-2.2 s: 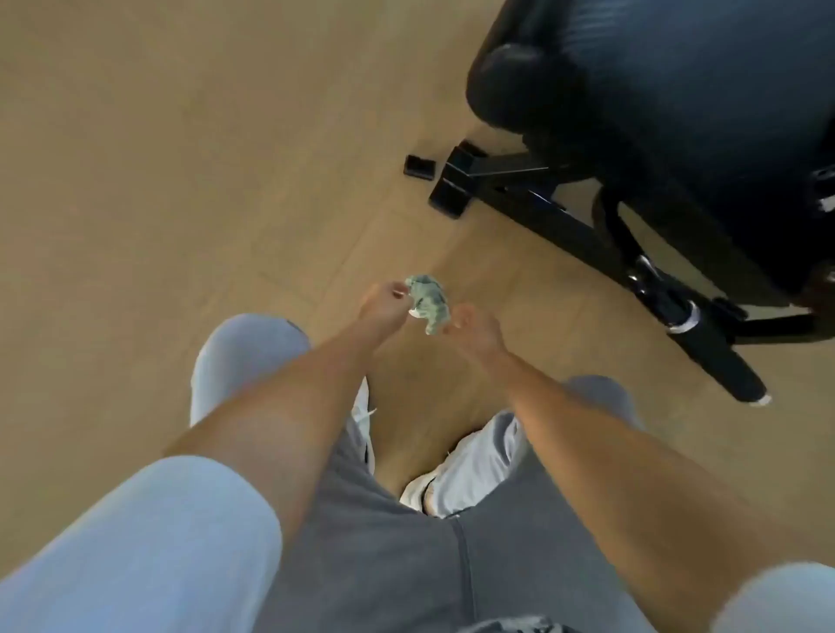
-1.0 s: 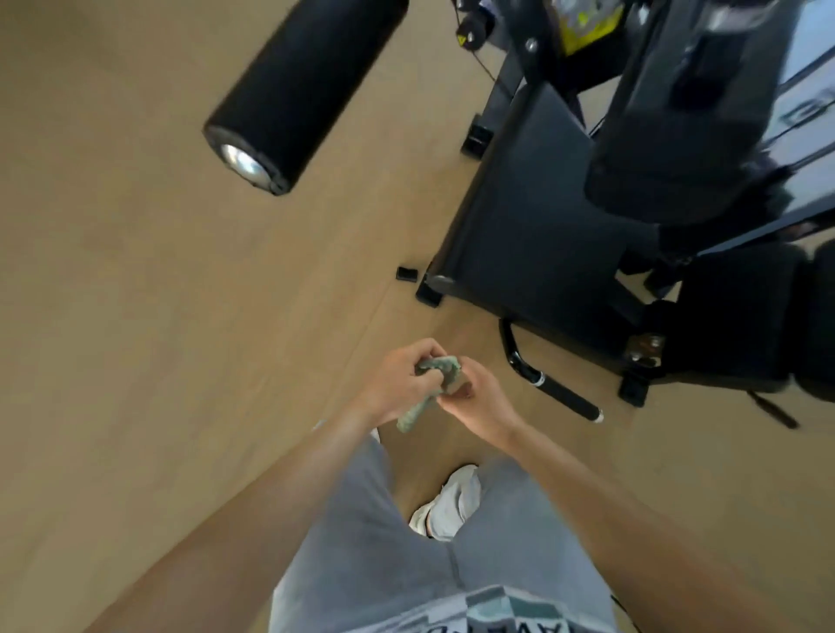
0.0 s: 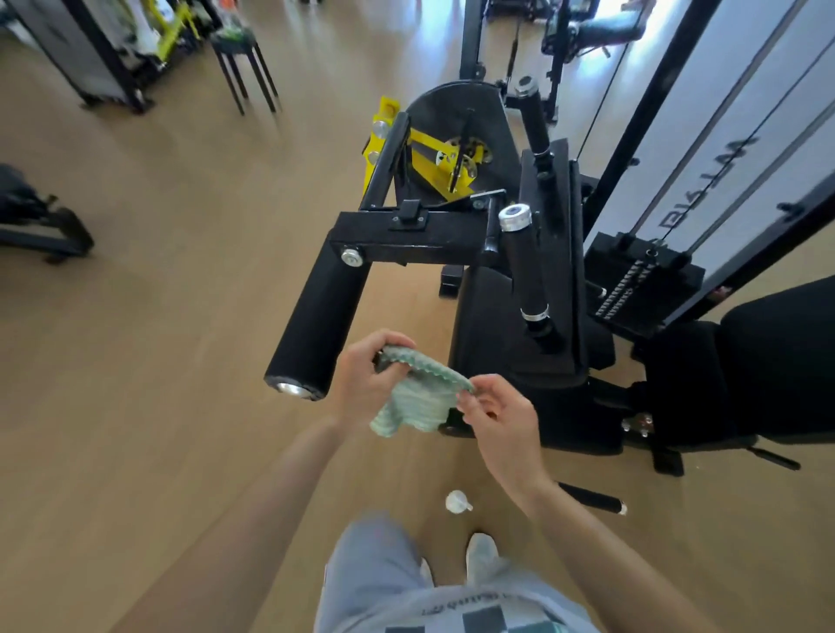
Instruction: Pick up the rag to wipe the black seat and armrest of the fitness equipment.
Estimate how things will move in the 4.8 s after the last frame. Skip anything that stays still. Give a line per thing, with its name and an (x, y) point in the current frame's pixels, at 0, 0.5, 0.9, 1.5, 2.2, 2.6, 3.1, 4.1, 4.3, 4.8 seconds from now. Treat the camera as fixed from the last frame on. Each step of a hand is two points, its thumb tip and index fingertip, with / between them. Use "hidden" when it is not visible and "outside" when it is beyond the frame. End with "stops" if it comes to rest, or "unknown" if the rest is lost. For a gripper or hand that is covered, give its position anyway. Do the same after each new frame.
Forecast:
light green rag: (420, 392) (415, 224) (433, 222) (449, 226) (433, 220) (419, 225) (488, 208) (493, 213) (479, 241) (514, 207)
left hand: (401, 363)/(413, 350) (380, 194)/(386, 188) (402, 232)/(422, 216) (425, 220)/(447, 205) (405, 221)/(432, 204) (399, 229)/(421, 231) (468, 187)/(480, 184) (453, 235)/(472, 226) (444, 252)/(448, 253) (477, 217)/(492, 206)
right hand: (464, 394)/(459, 396) (400, 262)/(442, 218) (405, 252)/(431, 226) (432, 226)/(461, 211) (420, 223)/(453, 212) (405, 248)/(423, 237) (472, 230)/(503, 217) (487, 221)/(516, 206) (485, 250)/(504, 242) (500, 210)/(529, 205)

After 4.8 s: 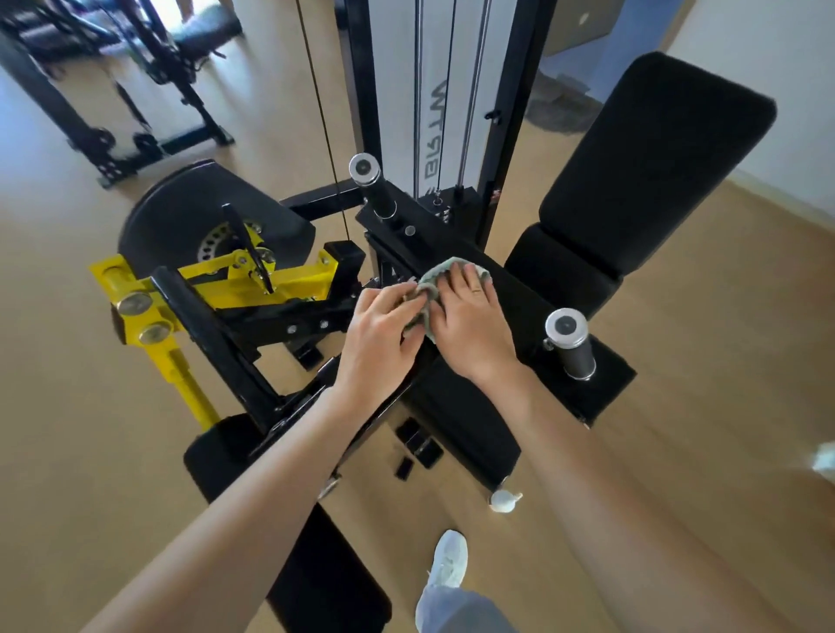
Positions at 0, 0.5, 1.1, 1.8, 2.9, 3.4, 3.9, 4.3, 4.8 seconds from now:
light green rag: (441, 285) (429, 335) (438, 229) (452, 251) (471, 258) (446, 233) (403, 222) (404, 212) (417, 227)
left hand: (420, 323)/(421, 300) (405, 319)/(408, 322) (425, 182)/(412, 192) (461, 283)/(453, 272) (493, 315)/(485, 295) (463, 266)/(455, 270) (408, 220)/(385, 217) (384, 177)/(356, 161) (385, 178)/(359, 167)
right hand: (434, 298)/(442, 268) (422, 364)/(418, 310) (454, 224)/(435, 208) (483, 274)/(463, 255) (505, 288)/(490, 272) (460, 252)/(446, 236) (414, 211)/(396, 189) (409, 206)/(383, 197) (413, 208)/(396, 180)

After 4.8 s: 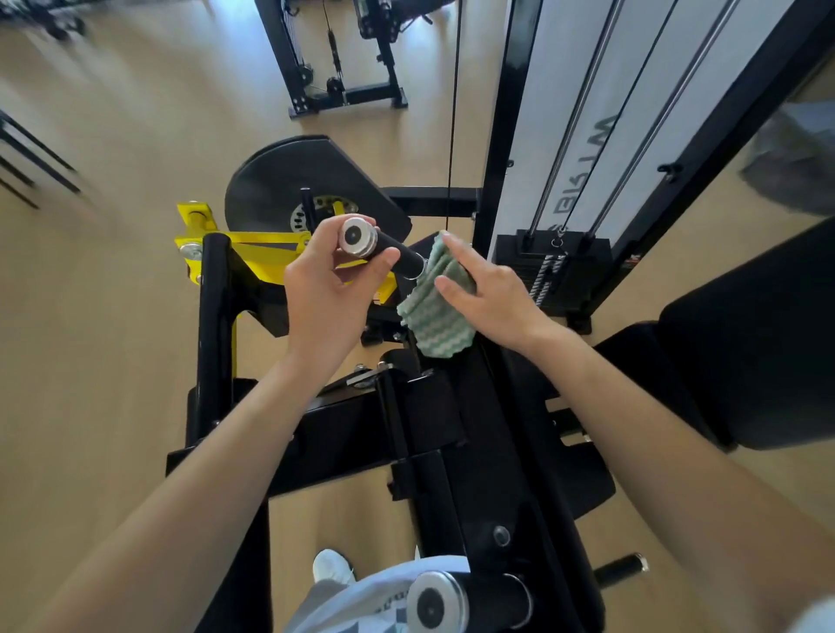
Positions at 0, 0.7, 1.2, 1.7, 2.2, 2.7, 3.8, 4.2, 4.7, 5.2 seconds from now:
light green rag: (437, 303) (468, 383) (453, 354) (497, 465) (512, 481) (552, 573) (545, 606) (538, 626) outside (482, 618)
left hand: (390, 249)/(368, 226) (389, 278)/(365, 235) (410, 398)/(397, 350) (448, 423)/(447, 375) (513, 438)/(519, 418) (532, 534)/(551, 507) (372, 483)/(407, 452) (378, 516)/(400, 461) outside (436, 561)/(437, 552)
right hand: (437, 281)/(439, 240) (458, 400)/(457, 329) (432, 364)/(444, 290) (494, 496)/(495, 410) (501, 503)/(526, 422) outside/(554, 569) outside/(563, 603) outside outside outside

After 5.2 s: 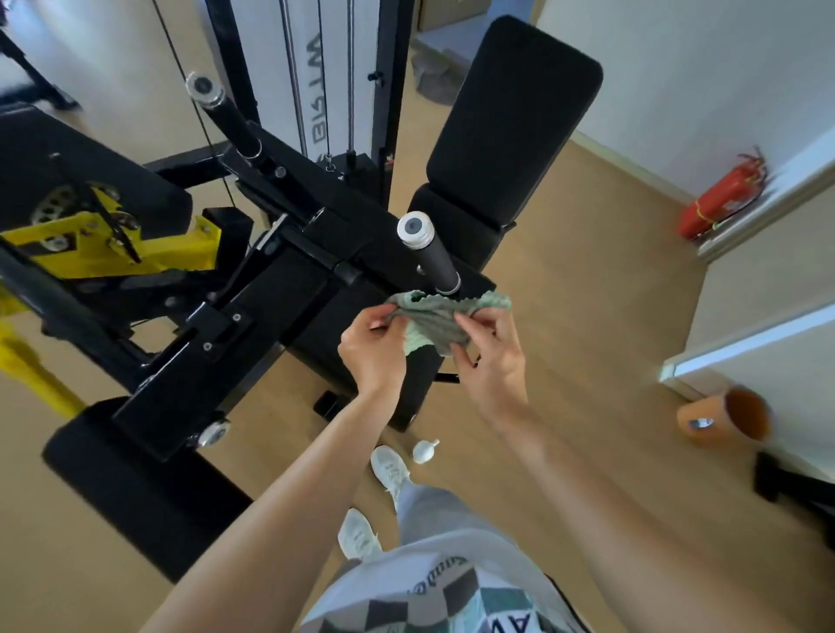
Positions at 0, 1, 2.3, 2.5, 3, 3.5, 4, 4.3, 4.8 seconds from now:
light green rag: (441, 318) (435, 309) (284, 306) (283, 293) (307, 292) (216, 370) (211, 351) (174, 389) (192, 485)
left hand: (399, 319)/(396, 309) (429, 327)/(424, 305) (270, 346)/(275, 325) (273, 323)/(272, 298) (283, 319)/(303, 298) (188, 422)/(198, 393) (183, 390)/(193, 349) (150, 434)/(159, 406) (164, 507)/(167, 484)
right hand: (459, 346)/(459, 315) (457, 331)/(448, 317) (300, 364)/(306, 320) (281, 337)/(302, 298) (297, 320)/(323, 292) (211, 416)/(239, 382) (207, 384)/(234, 347) (189, 437)/(198, 402) (219, 497)/(225, 470)

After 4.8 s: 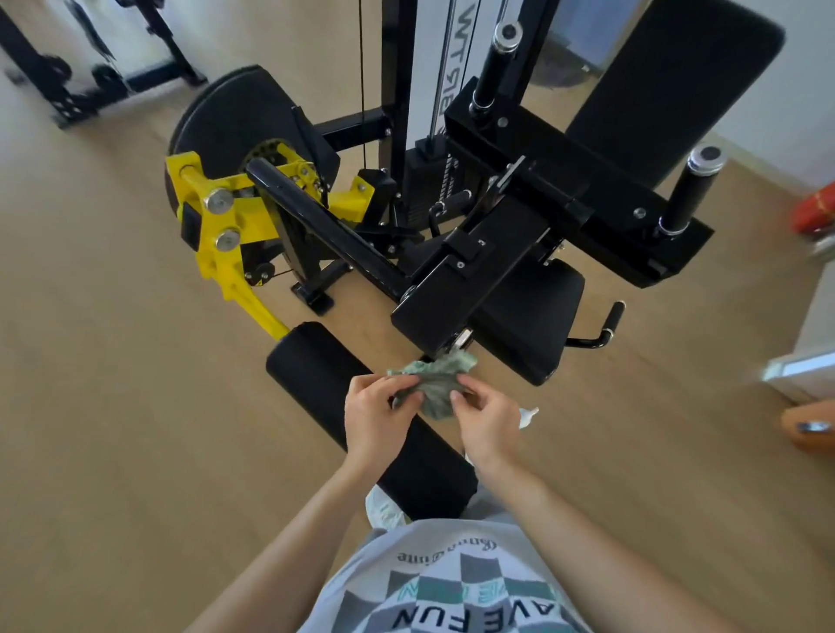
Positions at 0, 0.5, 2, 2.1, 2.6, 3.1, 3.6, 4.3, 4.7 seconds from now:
light green rag: (434, 381) (395, 340) (545, 249) (553, 241) (500, 304) (500, 303) (529, 271) (519, 279) (490, 314)
left hand: (417, 394)/(415, 378) (392, 340)/(374, 318) (455, 323)/(448, 306) stops
right hand: (455, 394)/(457, 374) (407, 354)/(405, 334) (533, 249)/(545, 238) (542, 239)/(551, 229) (505, 285)/(488, 288) (529, 273)/(486, 282) (536, 264)/(525, 257) (559, 231)/(510, 251) (526, 273)/(478, 288)

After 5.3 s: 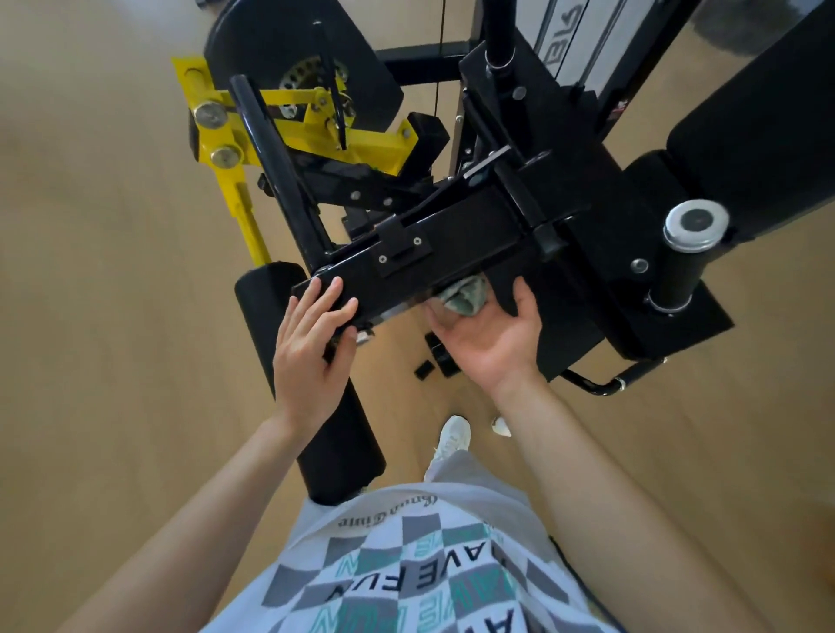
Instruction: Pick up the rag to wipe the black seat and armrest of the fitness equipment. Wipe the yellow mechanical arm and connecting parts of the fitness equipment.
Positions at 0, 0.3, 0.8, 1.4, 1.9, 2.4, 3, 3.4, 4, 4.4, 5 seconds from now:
light green rag: (462, 295) (392, 348) (311, 401) (304, 326) (302, 312) (311, 245) (276, 157) (282, 175) (251, 102) (269, 151) (298, 250)
left hand: (348, 326)/(353, 305) (347, 330)/(352, 307) (304, 394)/(316, 380) (300, 315)/(298, 300) (286, 306)/(281, 284) (289, 221)/(298, 210) (248, 133)/(261, 112) (258, 160)/(277, 151) (236, 75)/(260, 83) (260, 134)/(287, 136) (306, 233)/(334, 243)
right hand: (509, 276)/(463, 264) (411, 339)/(385, 332) (304, 407)/(306, 382) (319, 341)/(317, 347) (331, 326)/(336, 310) (306, 269)/(316, 249) (275, 194)/(290, 169) (283, 204)/(301, 185) (252, 124)/(267, 111) (258, 167)/(272, 170) (283, 242)/(289, 246)

